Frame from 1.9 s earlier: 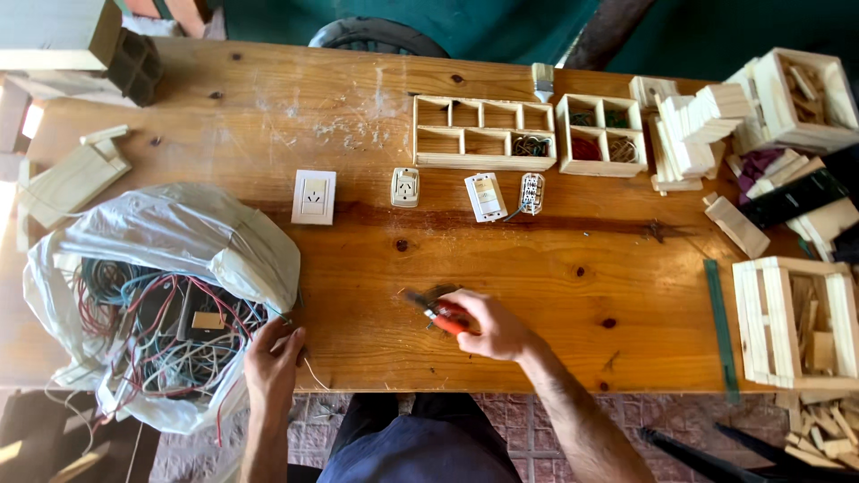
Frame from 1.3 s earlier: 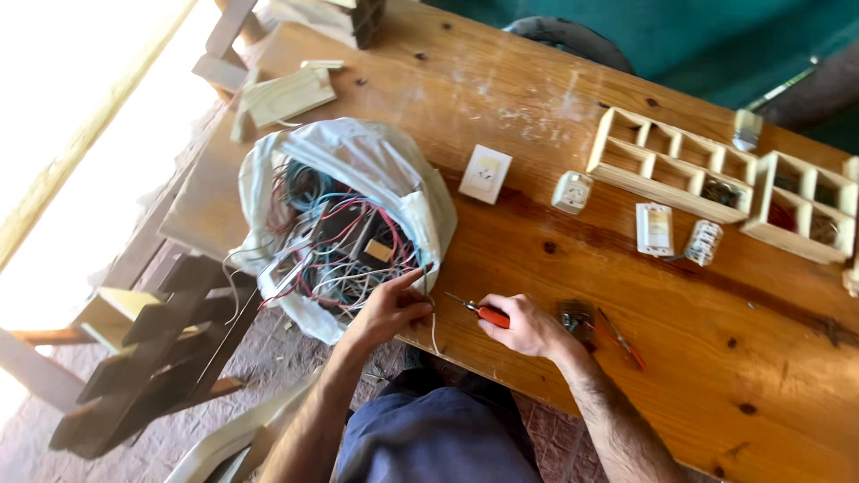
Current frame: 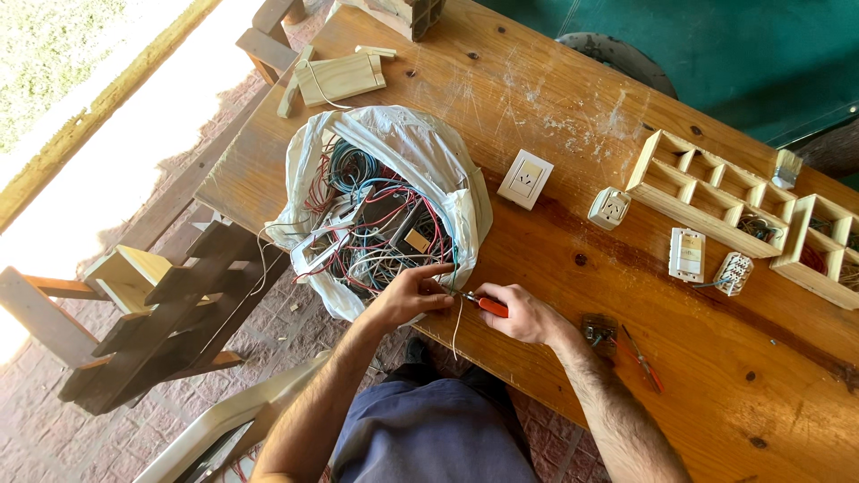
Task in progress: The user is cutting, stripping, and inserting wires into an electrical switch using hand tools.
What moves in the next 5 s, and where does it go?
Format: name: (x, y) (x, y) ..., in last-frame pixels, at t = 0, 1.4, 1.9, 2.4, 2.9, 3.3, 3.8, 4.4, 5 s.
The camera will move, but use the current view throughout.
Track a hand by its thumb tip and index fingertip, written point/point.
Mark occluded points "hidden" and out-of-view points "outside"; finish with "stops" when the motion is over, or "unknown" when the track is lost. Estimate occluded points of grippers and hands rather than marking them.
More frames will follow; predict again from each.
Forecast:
red-handled cutting pliers: (485, 303) (473, 299) stops
right hand: (482, 316)/(473, 306) (472, 315)/(457, 298) (472, 311)/(456, 296) stops

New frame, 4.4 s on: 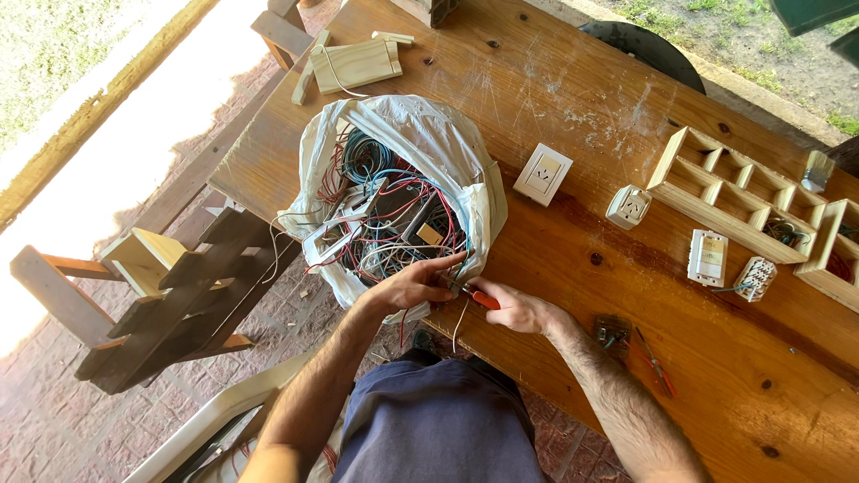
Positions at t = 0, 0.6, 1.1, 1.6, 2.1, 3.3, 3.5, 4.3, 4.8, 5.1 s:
red-handled cutting pliers: (479, 297) (479, 298) (477, 297) (474, 295) (473, 295) (520, 302) (516, 305) (491, 305) (479, 301) (477, 299)
right hand: (493, 316)/(465, 294) (493, 319)/(462, 292) (489, 316)/(465, 296) (489, 317)/(456, 289) (487, 317)/(458, 289) (507, 302)/(527, 326) (508, 310)/(489, 293) (476, 315)/(474, 313) (470, 312)/(476, 305) (464, 305)/(473, 305)

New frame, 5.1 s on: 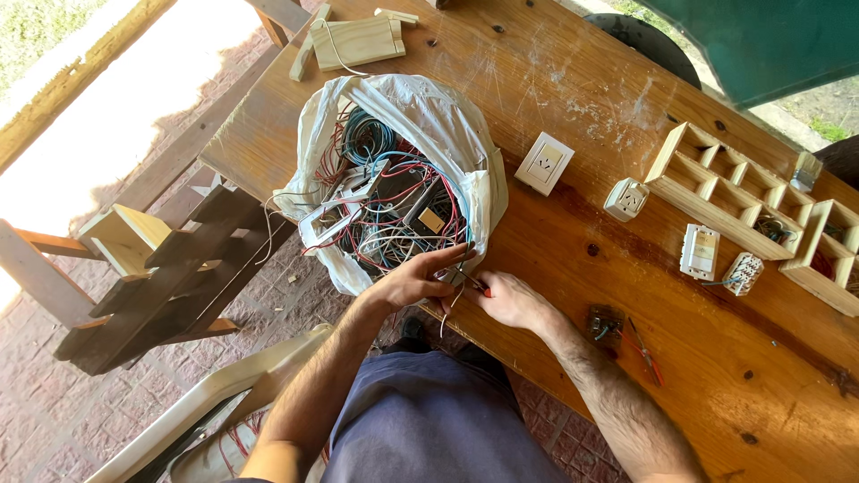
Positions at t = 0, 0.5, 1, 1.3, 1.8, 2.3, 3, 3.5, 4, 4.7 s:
red-handled cutting pliers: (478, 284) (468, 278) (468, 279) (469, 280) (468, 281) (469, 280) (500, 302) (510, 293) (503, 294) (501, 308)
left hand: (450, 291)/(471, 242) (448, 290)/(468, 245) (447, 291)/(470, 245) (452, 292)/(471, 248) (451, 293)/(472, 246) (449, 292)/(470, 246) (447, 292)/(471, 243) (460, 280)/(464, 271) (459, 279)/(465, 271) (462, 280)/(468, 258)
right hand: (465, 291)/(473, 291) (452, 290)/(472, 296) (454, 286)/(473, 292) (460, 287)/(470, 293) (452, 286)/(463, 296) (445, 286)/(457, 294) (483, 318)/(490, 297) (497, 297)/(515, 309) (499, 294)/(511, 309) (495, 317)/(483, 301)

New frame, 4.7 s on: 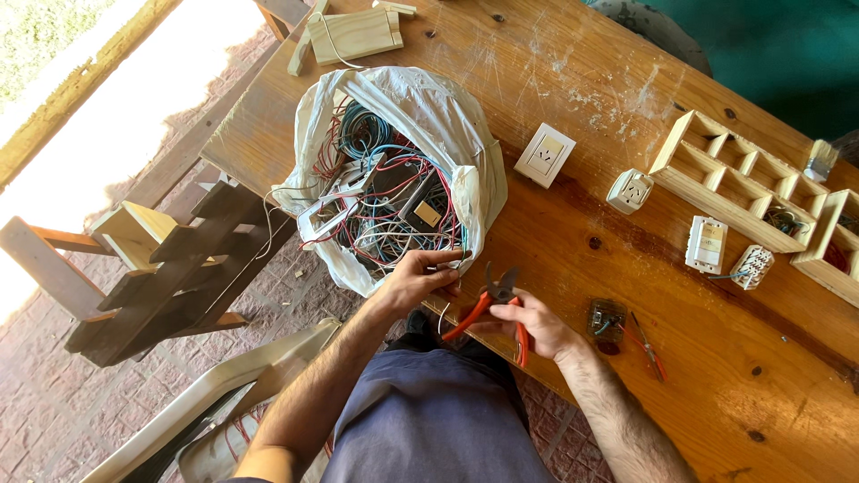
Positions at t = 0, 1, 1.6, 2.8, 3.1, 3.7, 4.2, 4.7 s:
red-handled cutting pliers: (497, 302) (470, 273) (467, 267) (562, 295) (557, 307) (561, 324) (560, 322) (527, 298)
thin white and green wire strand: (452, 295) (451, 295) (444, 298) (451, 296) (458, 293) (467, 323) (450, 273) (453, 294)
left hand: (457, 274)/(464, 252) (454, 279)/(466, 252) (457, 287)/(469, 245) (444, 305)/(452, 294) (459, 309)/(465, 302) (470, 315)/(473, 293) (460, 269)/(450, 261) (468, 252)/(465, 240)
right hand: (490, 312)/(479, 295) (454, 291)/(457, 283) (450, 281)/(449, 278) (545, 295)/(542, 308) (540, 313)/(539, 318) (548, 335)/(545, 334) (551, 335)/(546, 333) (520, 314)/(512, 304)

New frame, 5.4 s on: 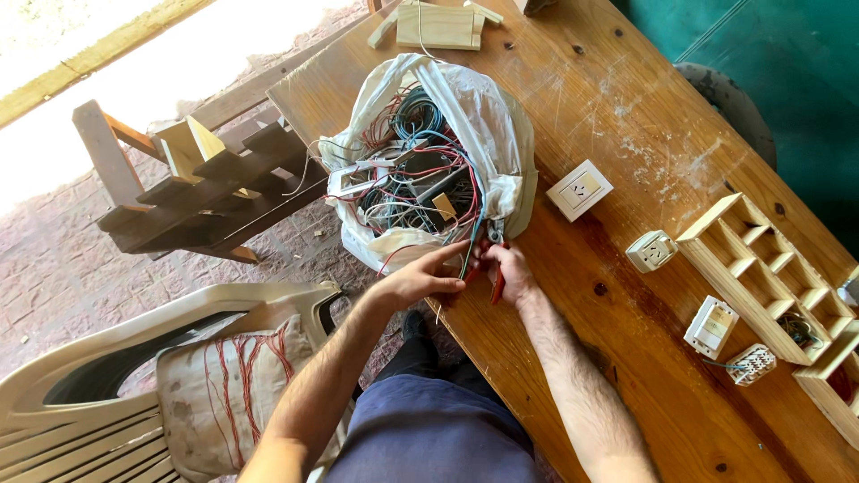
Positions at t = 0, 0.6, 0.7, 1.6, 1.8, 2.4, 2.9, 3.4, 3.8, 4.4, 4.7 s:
red-handled cutting pliers: (494, 258) (498, 264) (498, 266) (489, 258) (488, 257) (485, 259) (483, 266) (481, 264) stops
left hand: (463, 285)/(468, 240) (482, 251)/(480, 246) (479, 255)/(478, 248) (473, 263)/(474, 260) (474, 263)/(475, 260) (472, 261)/(472, 264) (471, 274)/(471, 272) (467, 272)/(468, 272) (465, 269)/(466, 271) stops
right hand: (479, 256)/(479, 242) (488, 279)/(487, 274) (493, 279)/(494, 278) (480, 268)/(472, 258) (475, 263)/(473, 260) (473, 269)/(471, 265) (477, 274)/(481, 271) (482, 273)/(485, 272) (471, 270)/(481, 273) (472, 272)/(480, 272) (462, 271)/(470, 271)

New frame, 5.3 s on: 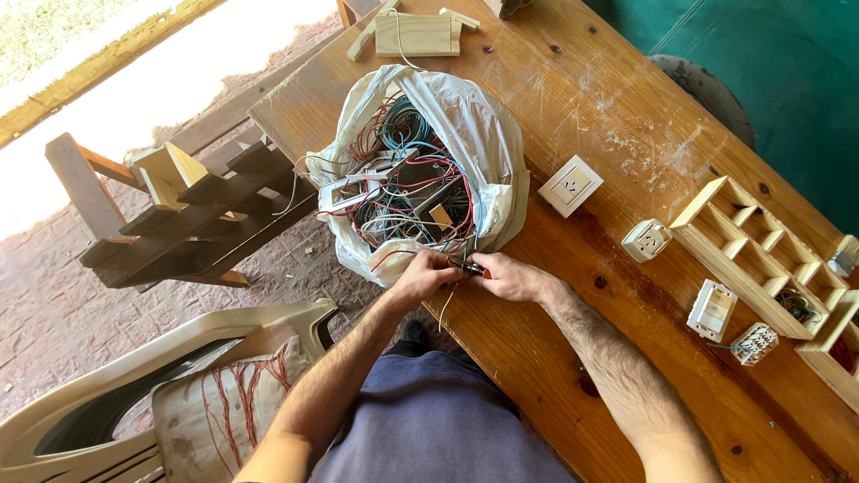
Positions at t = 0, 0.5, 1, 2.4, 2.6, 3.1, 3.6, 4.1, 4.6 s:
red-handled cutting pliers: (476, 268) (476, 270) (476, 272) (487, 271) (499, 273) (509, 286) (506, 282) (495, 278) (491, 276)
left hand: (462, 276)/(460, 281) (462, 278)/(459, 283) (465, 278)/(461, 284) (463, 275)/(464, 277) (466, 275)/(473, 269) (464, 273)/(472, 258) (462, 274)/(473, 252) stops
right hand: (464, 279)/(473, 275) (463, 281)/(475, 278) (468, 282)/(473, 280) (484, 283)/(476, 264) (500, 286)/(504, 278) (508, 314)/(504, 300) (493, 290)/(502, 286) (484, 287)/(504, 289) (473, 284)/(498, 287)

